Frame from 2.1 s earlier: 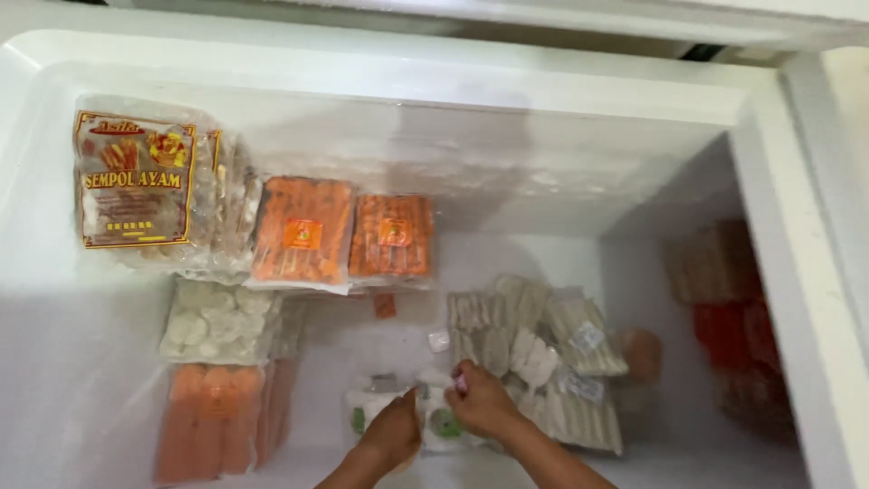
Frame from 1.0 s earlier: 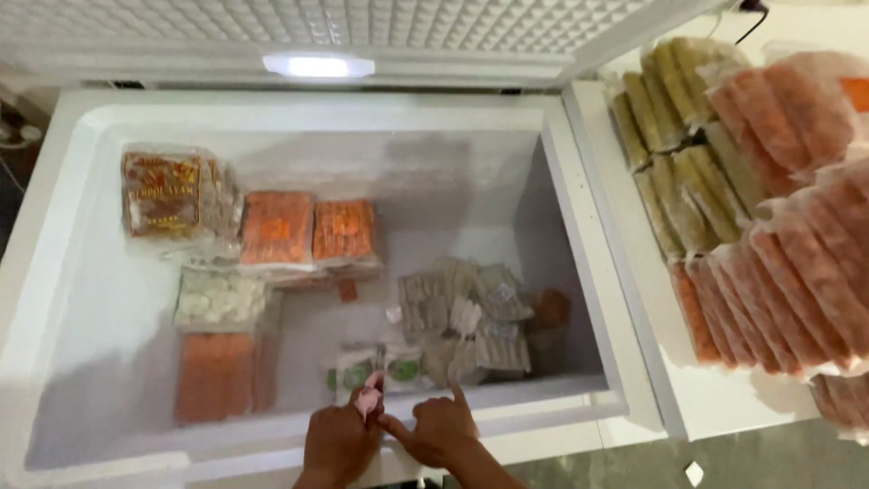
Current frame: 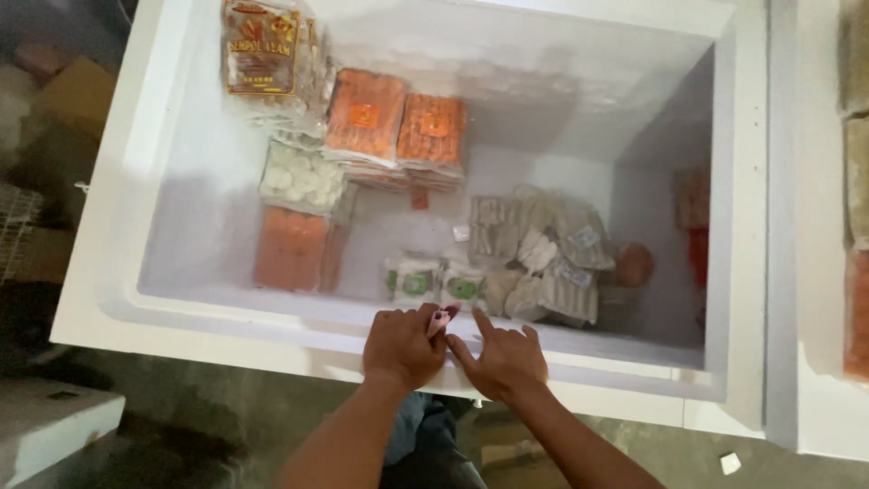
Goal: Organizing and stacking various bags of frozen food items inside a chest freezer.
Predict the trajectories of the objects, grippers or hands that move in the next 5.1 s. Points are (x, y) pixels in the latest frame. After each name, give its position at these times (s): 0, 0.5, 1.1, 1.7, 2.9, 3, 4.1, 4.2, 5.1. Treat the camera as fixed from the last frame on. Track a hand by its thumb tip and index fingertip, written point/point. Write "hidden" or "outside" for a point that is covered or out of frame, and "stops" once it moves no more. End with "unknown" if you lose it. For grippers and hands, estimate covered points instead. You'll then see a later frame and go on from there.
pink cloth: (440, 319) (438, 317) (457, 330) outside outside outside outside outside outside
left hand: (444, 332)/(440, 320) (442, 334)/(429, 318) (447, 343)/(448, 318) outside outside outside outside outside outside
right hand: (448, 340)/(480, 315) (450, 343)/(481, 342) (472, 340)/(492, 313) outside outside outside outside outside outside

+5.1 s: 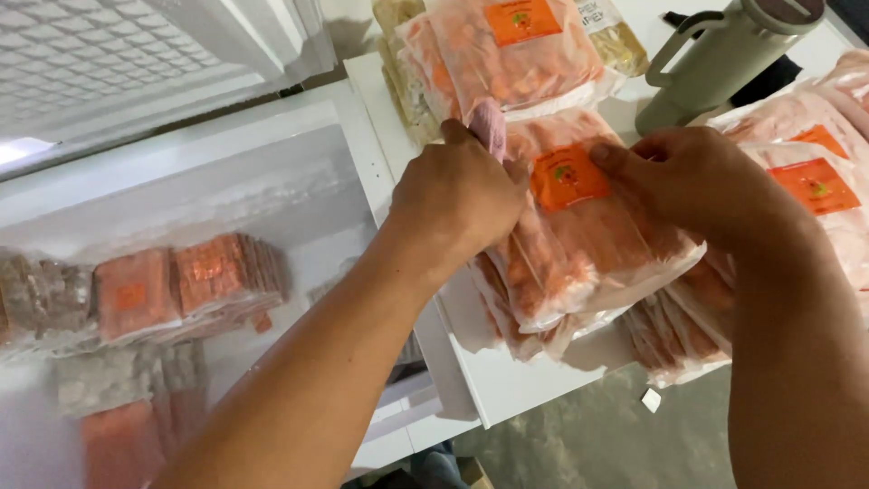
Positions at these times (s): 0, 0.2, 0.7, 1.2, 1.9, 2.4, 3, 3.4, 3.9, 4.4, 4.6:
pink cloth: (487, 129) (482, 116) (256, 54) (102, 340) (95, 446) (207, 346) (225, 354) hidden hidden hidden hidden
bag of orange skewers: (584, 211) (578, 197) (433, 138) (181, 363) outside (101, 484) (109, 444) (118, 460) (127, 458) (129, 450) (152, 445)
left hand: (522, 163)/(450, 136) (524, 155)/(445, 127) (341, 78)/(330, 38) (138, 361)/(177, 334) outside/(111, 475) (70, 478)/(114, 466) (97, 452)/(129, 435) (65, 456)/(127, 438) (101, 448)/(144, 439) (113, 447)/(129, 448) (108, 427)/(134, 438)
right hand: (601, 154)/(627, 177) (601, 139)/(642, 172) outside/(533, 44) (251, 272)/(199, 298) (156, 343)/(139, 361) (206, 310)/(188, 333) (229, 355)/(238, 331) (175, 368)/(142, 388) (188, 383)/(158, 400) (180, 367)/(178, 379) (214, 361)/(218, 382)

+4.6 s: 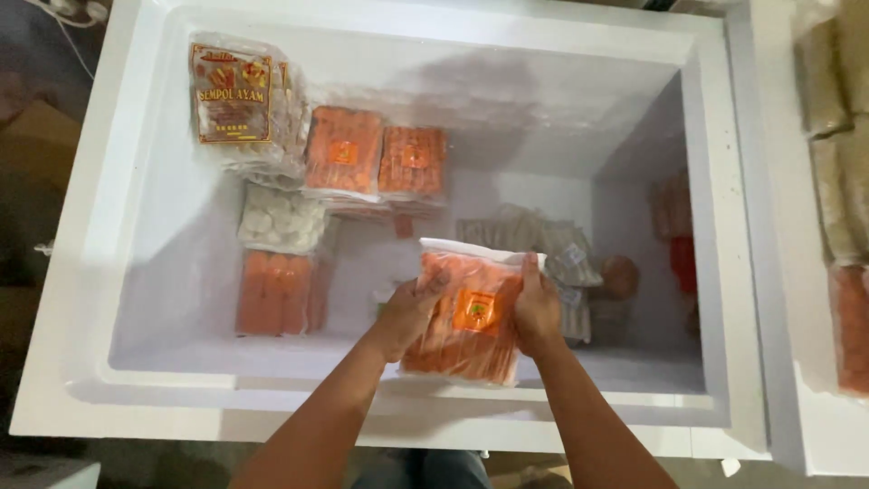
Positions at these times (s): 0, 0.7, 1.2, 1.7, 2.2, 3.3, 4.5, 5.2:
bag of orange skewers: (468, 312) (471, 233) (432, 174) (441, 177) (432, 183) (439, 173) (431, 173) (429, 173)
left hand: (446, 276)/(453, 297) (422, 263)/(417, 267) (451, 250)/(451, 228) (440, 220)/(438, 199) (439, 228)/(435, 221) (440, 282)/(435, 282) (428, 225)/(424, 222) (426, 209)/(422, 211)
right hand: (523, 256)/(503, 274) (490, 250)/(489, 248) (448, 187)/(465, 184) (460, 212)/(470, 188) (448, 244)/(451, 220) (452, 197)/(458, 212) (467, 197)/(470, 200) (457, 203)/(462, 193)

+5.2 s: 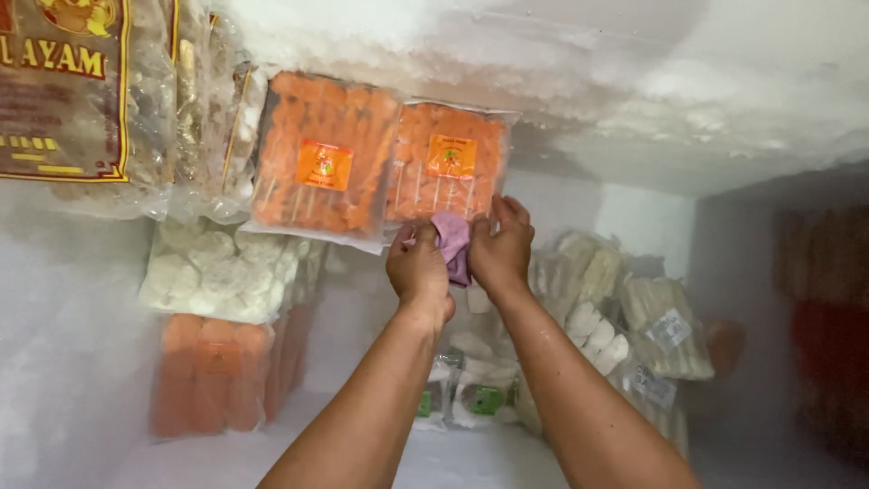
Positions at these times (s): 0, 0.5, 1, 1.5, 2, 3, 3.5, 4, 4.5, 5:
pink cloth: (452, 246) (456, 243) (458, 320) (388, 397) (377, 342) (381, 384) hidden hidden hidden hidden
bag of orange skewers: (448, 166) (446, 167) (481, 220) (392, 327) (367, 284) (359, 268) stops
small white pack with green label: (432, 397) (432, 397) (432, 397) (432, 397) (432, 397) (432, 397) (426, 385) (501, 406) (496, 404) (481, 399)
small white pack with green label: hidden hidden hidden hidden hidden hidden (391, 334) (468, 353) (473, 352) (470, 335)
left hand: (427, 223)/(420, 222) (426, 213)/(426, 216) (455, 282)/(463, 279) (383, 362)/(396, 370) (374, 323)/(372, 329) (383, 348)/(380, 332) (409, 355)/(389, 349) (464, 365)/(435, 346) (467, 379)/(441, 349) (454, 400)/(429, 348)
right hand: (485, 214)/(497, 197) (480, 196)/(484, 200) (519, 263)/(513, 238) (428, 348)/(421, 325) (399, 302)/(396, 287) (409, 330)/(422, 318) (401, 348)/(419, 327) (478, 361)/(484, 339) (473, 363)/(484, 326) (470, 374)/(475, 344)

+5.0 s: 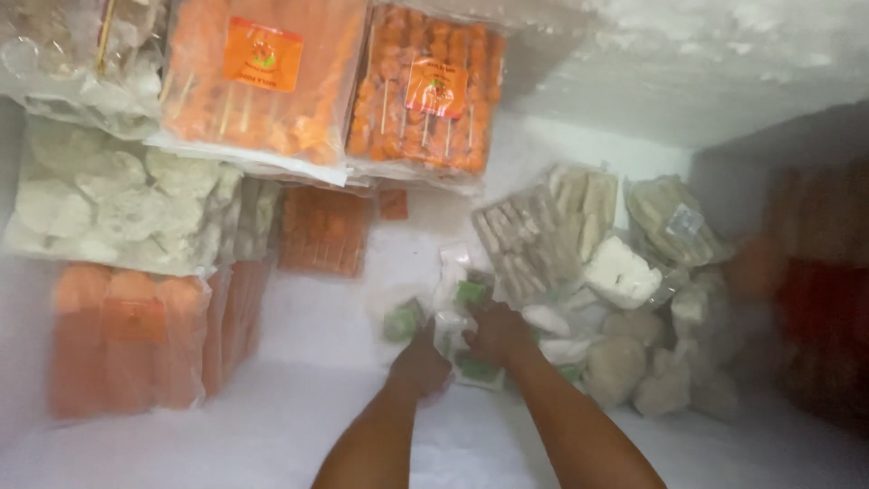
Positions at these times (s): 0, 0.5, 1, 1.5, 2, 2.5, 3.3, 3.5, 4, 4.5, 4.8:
pink cloth: hidden hidden (380, 352) (398, 360) (555, 316) (532, 323) (479, 340) (489, 379) outside hidden hidden
small white pack with green label: (402, 319) (391, 306) (404, 314) (412, 310) (566, 268) (562, 286) (556, 272) stops
small white pack with green label: (478, 363) (444, 336) (441, 344) (468, 323) (583, 314) (582, 319) (581, 294) stops
left hand: (447, 366)/(418, 310) (399, 325)/(368, 303) (404, 321)/(384, 308) (424, 333)/(407, 315) (594, 294)/(561, 256) (579, 322)/(569, 271) (454, 301)/(476, 307) (477, 370)/(502, 385) outside unknown
right hand: (465, 337)/(470, 305) (455, 327)/(457, 287) (440, 337)/(469, 309) (489, 325)/(499, 293) (634, 303)/(624, 299) (632, 305)/(663, 299) (486, 328)/(511, 293) (482, 412)/(480, 331) outside unknown

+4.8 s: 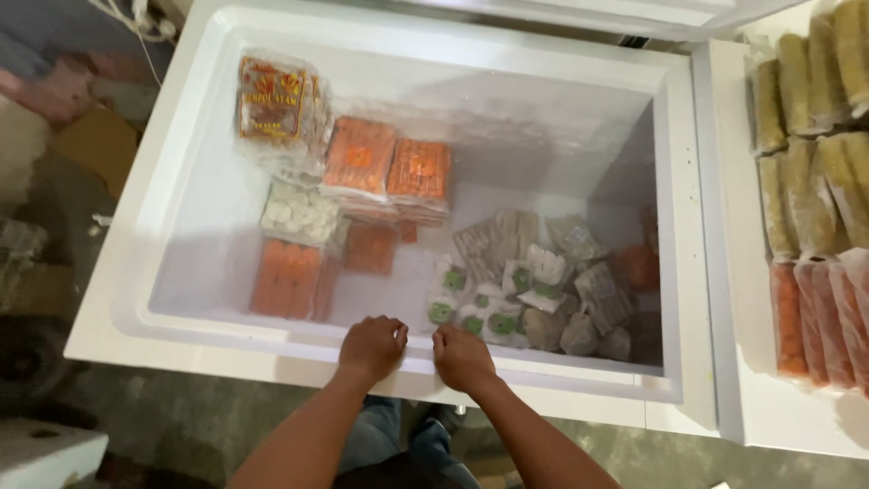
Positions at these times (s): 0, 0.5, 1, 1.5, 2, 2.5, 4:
pink cloth: (438, 338) (443, 338) (599, 271) hidden hidden hidden hidden
bag of orange skewers: hidden hidden outside outside outside outside (396, 240)
left hand: (404, 328)/(398, 329) (406, 325)/(405, 329) (578, 285)/(581, 279) outside outside outside (339, 194)/(355, 205)
right hand: (436, 333)/(440, 337) (436, 336)/(439, 335) (602, 272)/(597, 270) outside outside outside (431, 199)/(407, 214)

